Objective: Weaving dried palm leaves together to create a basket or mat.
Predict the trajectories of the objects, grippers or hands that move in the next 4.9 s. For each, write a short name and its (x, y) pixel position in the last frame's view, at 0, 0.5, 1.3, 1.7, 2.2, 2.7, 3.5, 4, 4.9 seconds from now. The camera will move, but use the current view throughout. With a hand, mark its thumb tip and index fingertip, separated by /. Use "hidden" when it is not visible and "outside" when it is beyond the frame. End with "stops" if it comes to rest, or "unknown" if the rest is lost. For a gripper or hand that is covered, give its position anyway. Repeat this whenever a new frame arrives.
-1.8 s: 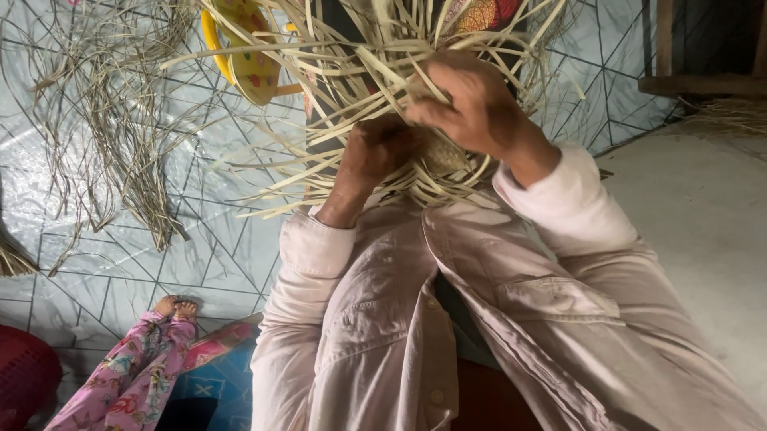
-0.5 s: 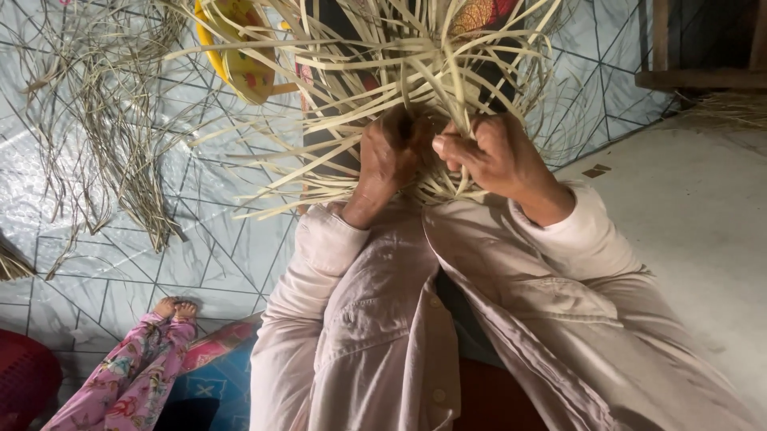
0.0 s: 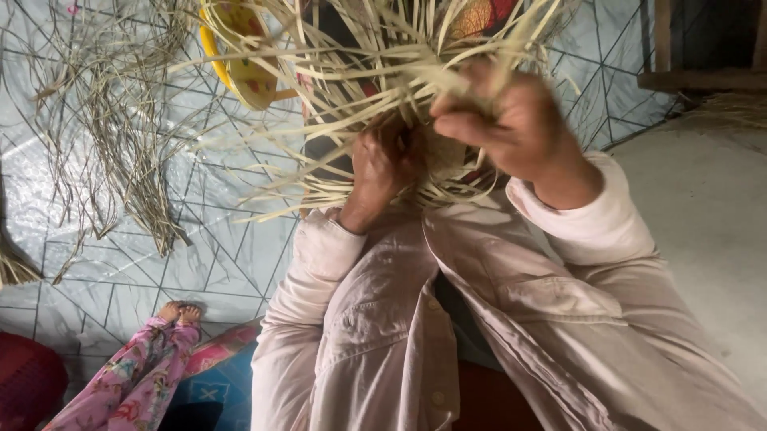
partly woven palm leaf basket: (425, 126) (429, 123) (435, 118) (434, 119) (439, 118) (432, 119) (425, 119) (421, 120) (420, 124)
left hand: (417, 131)/(418, 124) (424, 131)/(419, 128) (433, 119)/(416, 123) (426, 123)/(418, 115) (428, 122)/(424, 111) outside (414, 165)/(398, 157) (410, 154)/(412, 157) (405, 149)/(400, 147)
right hand: (449, 126)/(460, 114) (432, 114)/(447, 107) (515, 136)/(606, 82) (649, 84)/(676, 65) (434, 197)/(445, 161) (453, 172)/(442, 140) (460, 143)/(451, 121) (423, 117)/(426, 119) (416, 115)/(440, 106)

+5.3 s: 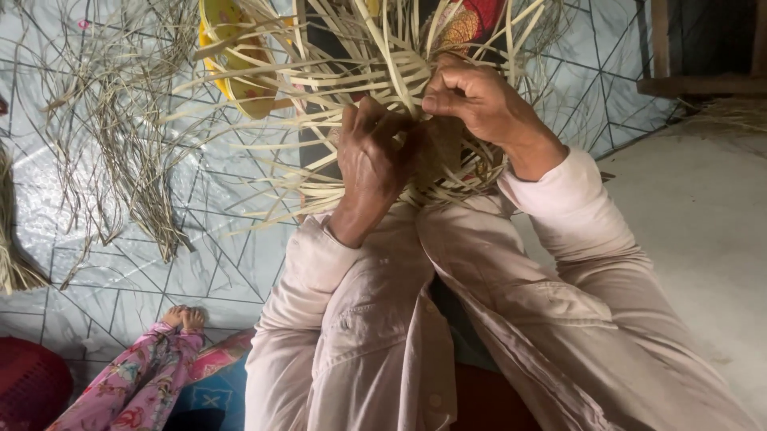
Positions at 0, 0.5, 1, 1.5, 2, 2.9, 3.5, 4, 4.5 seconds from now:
left hand: (420, 130)/(415, 126) (401, 121)/(388, 133) (396, 139)/(398, 135) (392, 153)/(393, 140) (392, 150)/(395, 137) (387, 141)/(388, 133) (406, 143)/(413, 144) (407, 138)/(412, 130) (410, 139)/(410, 124)
right hand: (424, 105)/(437, 112) (363, 330)/(365, 307) (449, 139)/(445, 133) (436, 142)/(429, 137) (384, 124)/(400, 120) (382, 129)/(394, 127) (418, 164)/(424, 162) (491, 149)/(470, 133) (445, 169)/(439, 167)

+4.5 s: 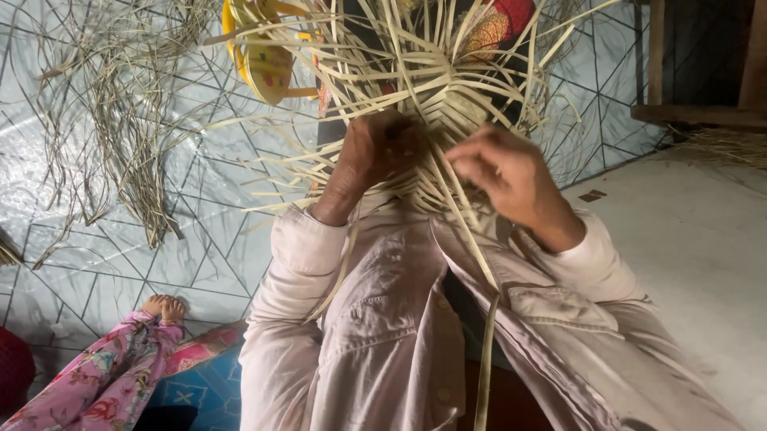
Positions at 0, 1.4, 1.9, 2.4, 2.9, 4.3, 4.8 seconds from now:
left hand: (417, 141)/(418, 126) (418, 143)/(417, 139) (417, 135)/(414, 138) (435, 138)/(429, 139) (422, 145)/(418, 149) (433, 146)/(436, 127) (434, 139)/(440, 130)
right hand: (453, 173)/(448, 170) (420, 132)/(436, 117) (428, 134)/(447, 139) (512, 163)/(510, 154) (451, 158)/(468, 154) (464, 128)/(460, 123) (437, 93)/(453, 104)

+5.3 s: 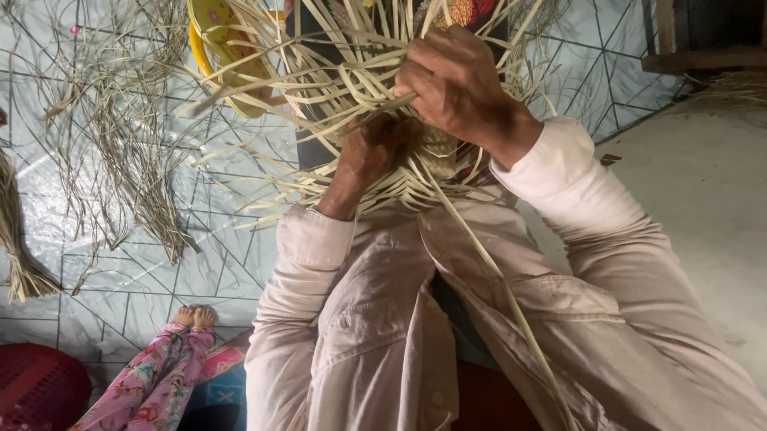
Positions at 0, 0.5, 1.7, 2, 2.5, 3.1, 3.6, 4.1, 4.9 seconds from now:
partly woven palm leaf basket: (419, 122) (419, 122) (412, 134) (405, 134) (404, 135) (402, 133) (404, 130) (405, 131) (412, 133)
left hand: (415, 123)/(412, 128) (428, 132)/(423, 128) (391, 172)/(394, 168) (399, 175)/(398, 169) (391, 172)/(388, 170) (391, 175)/(386, 169) (379, 176)/(382, 169) stops
right hand: (388, 64)/(411, 84) (415, 90)/(428, 94) (404, 126)/(407, 131) (395, 136)/(398, 135) (408, 136)/(402, 150) (414, 173)/(421, 165) (409, 175)/(416, 163) (407, 180)/(414, 168) (459, 142)/(439, 119)

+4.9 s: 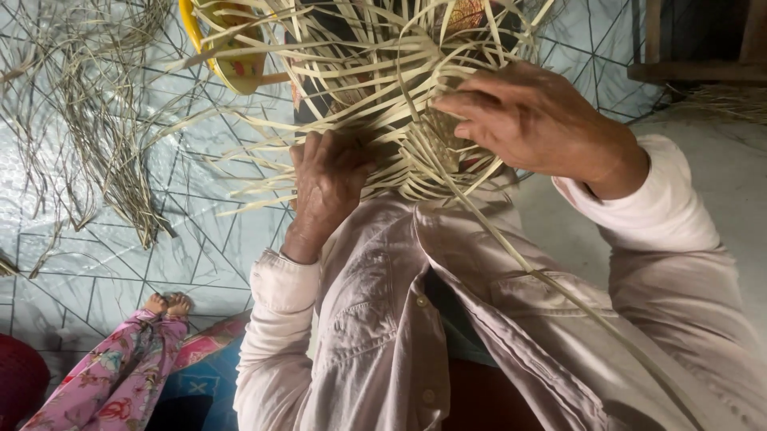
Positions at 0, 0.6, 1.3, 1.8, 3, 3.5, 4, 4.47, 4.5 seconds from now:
partly woven palm leaf basket: (413, 117) (430, 106) (434, 108) (426, 113) (433, 91) (437, 76) (432, 63) stops
left hand: (375, 162)/(375, 152) (408, 118)/(414, 109) (428, 79)/(415, 90) outside (416, 99)/(397, 121) (429, 87)/(395, 108) (429, 45)/(396, 77) (437, 80)/(433, 78) (435, 85)/(426, 87)
right hand: (463, 127)/(445, 101) (473, 161)/(474, 117) (445, 190)/(448, 168) (454, 193)/(454, 179) (450, 152)/(443, 155) (422, 164)/(428, 136) (441, 176)/(449, 172) (466, 171)/(491, 147) (450, 167)/(477, 140)

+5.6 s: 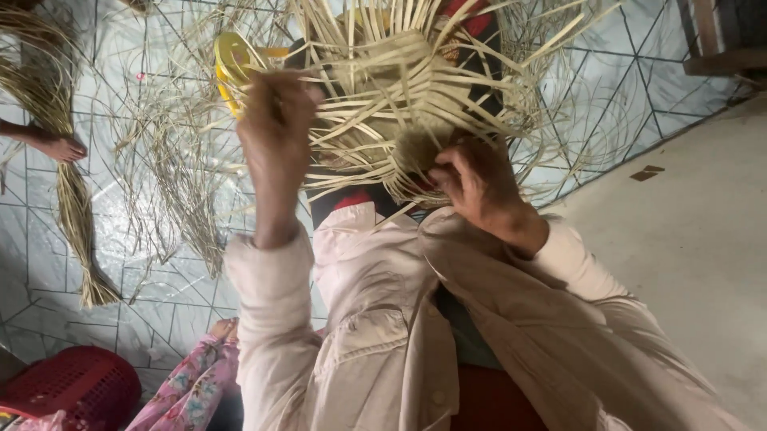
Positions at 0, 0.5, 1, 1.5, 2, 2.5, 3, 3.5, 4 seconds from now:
left hand: (301, 86)/(302, 79) (390, 129)/(397, 126) (401, 128)/(395, 120) (400, 127)/(393, 120) (424, 121)/(408, 118) (418, 117)/(403, 123) (399, 93)/(395, 105) (405, 97)/(405, 106) (401, 86)/(396, 107)
right hand: (433, 171)/(440, 159) (435, 148)/(429, 124) (436, 146)/(431, 127) (460, 110)/(463, 107) (431, 121)/(445, 120) (426, 81)/(430, 92) (421, 62)/(405, 64) (407, 64)/(406, 64) (427, 110)/(423, 111)

